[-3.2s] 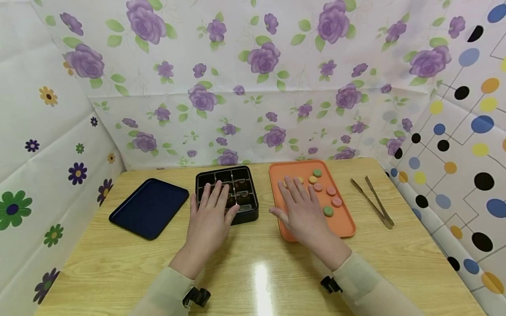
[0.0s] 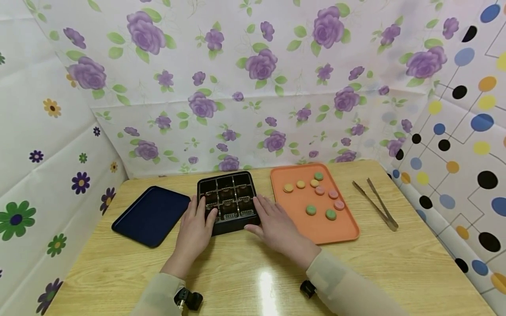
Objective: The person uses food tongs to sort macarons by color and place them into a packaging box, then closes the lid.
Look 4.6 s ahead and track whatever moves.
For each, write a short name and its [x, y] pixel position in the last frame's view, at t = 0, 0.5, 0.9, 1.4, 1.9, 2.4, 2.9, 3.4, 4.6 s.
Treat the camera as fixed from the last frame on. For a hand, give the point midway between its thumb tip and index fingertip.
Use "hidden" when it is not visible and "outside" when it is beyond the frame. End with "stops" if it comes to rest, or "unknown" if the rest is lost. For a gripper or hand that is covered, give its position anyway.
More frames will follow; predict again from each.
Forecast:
black compartment box: [228, 202] [229, 203] [232, 204] [236, 204] stops

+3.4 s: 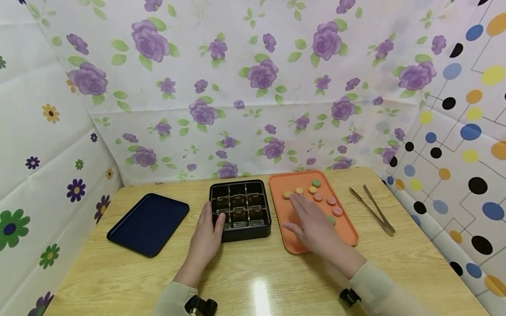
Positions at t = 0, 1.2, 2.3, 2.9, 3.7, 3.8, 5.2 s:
metal food tongs: [376, 212] [376, 212] [376, 212] [371, 206] [371, 205] [372, 205] [342, 192]
right hand: [284, 209] [341, 195] [366, 200] [370, 207] [374, 211] [375, 210] [346, 197]

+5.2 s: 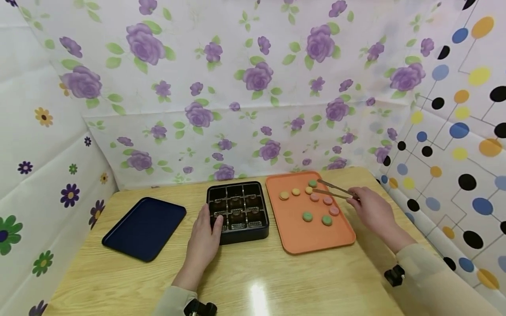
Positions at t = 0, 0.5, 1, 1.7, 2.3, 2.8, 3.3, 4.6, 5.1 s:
metal food tongs: [338, 191] [335, 194] [331, 193] [327, 192] [326, 191] [327, 188] [320, 188] [278, 212] [276, 213]
yellow macaron: [308, 190] [308, 190] [308, 190] [308, 190] [307, 190] [307, 185] [298, 184] [255, 216] [255, 224]
right hand: [342, 196] [338, 199] [332, 198] [329, 197] [328, 196] [329, 193] [323, 193] [284, 212] [283, 213]

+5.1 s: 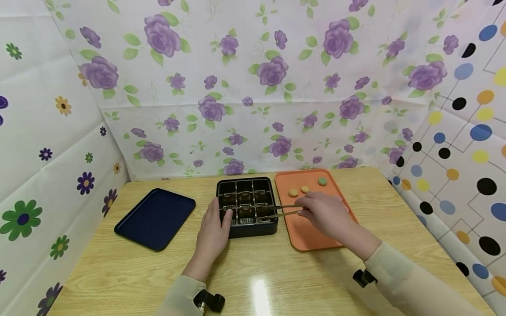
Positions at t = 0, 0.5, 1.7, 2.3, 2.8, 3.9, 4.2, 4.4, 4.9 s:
metal food tongs: [286, 210] [307, 193] [326, 191] [326, 191] [326, 189] [295, 191] [288, 195] stops
yellow macaron: [305, 189] [305, 189] [305, 189] [305, 188] [306, 186] [273, 189] [265, 194] stops
right hand: [293, 210] [312, 196] [328, 194] [328, 195] [328, 193] [301, 194] [292, 197] stops

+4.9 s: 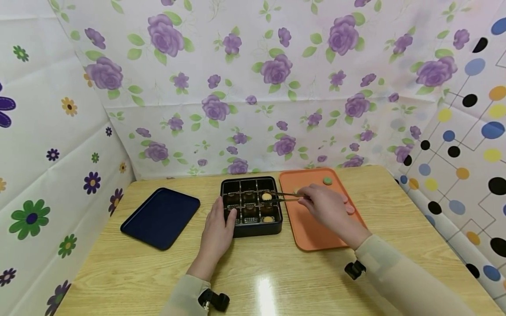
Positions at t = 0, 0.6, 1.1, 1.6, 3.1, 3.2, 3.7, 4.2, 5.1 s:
metal food tongs: [289, 197] [290, 197] [299, 192] [312, 189] [319, 194] [319, 194] [318, 194] [318, 195] [316, 188]
right hand: [294, 198] [294, 199] [300, 194] [316, 191] [320, 197] [321, 198] [320, 198] [321, 198] [318, 192]

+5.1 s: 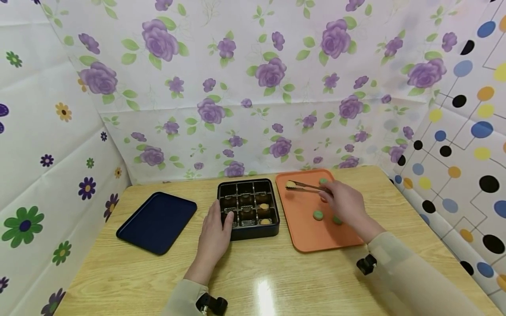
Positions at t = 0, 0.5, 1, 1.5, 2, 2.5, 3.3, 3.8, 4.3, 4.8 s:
metal food tongs: [311, 189] [301, 185] [287, 186] [282, 187] [281, 188] [284, 186] [302, 187] [321, 188] [334, 187] [341, 185]
yellow macaron: [290, 184] [279, 181] [267, 183] [262, 185] [261, 187] [263, 194] stops
right hand: [314, 193] [303, 188] [291, 189] [285, 189] [285, 190] [288, 189] [306, 191] [324, 192] [337, 191] [343, 190]

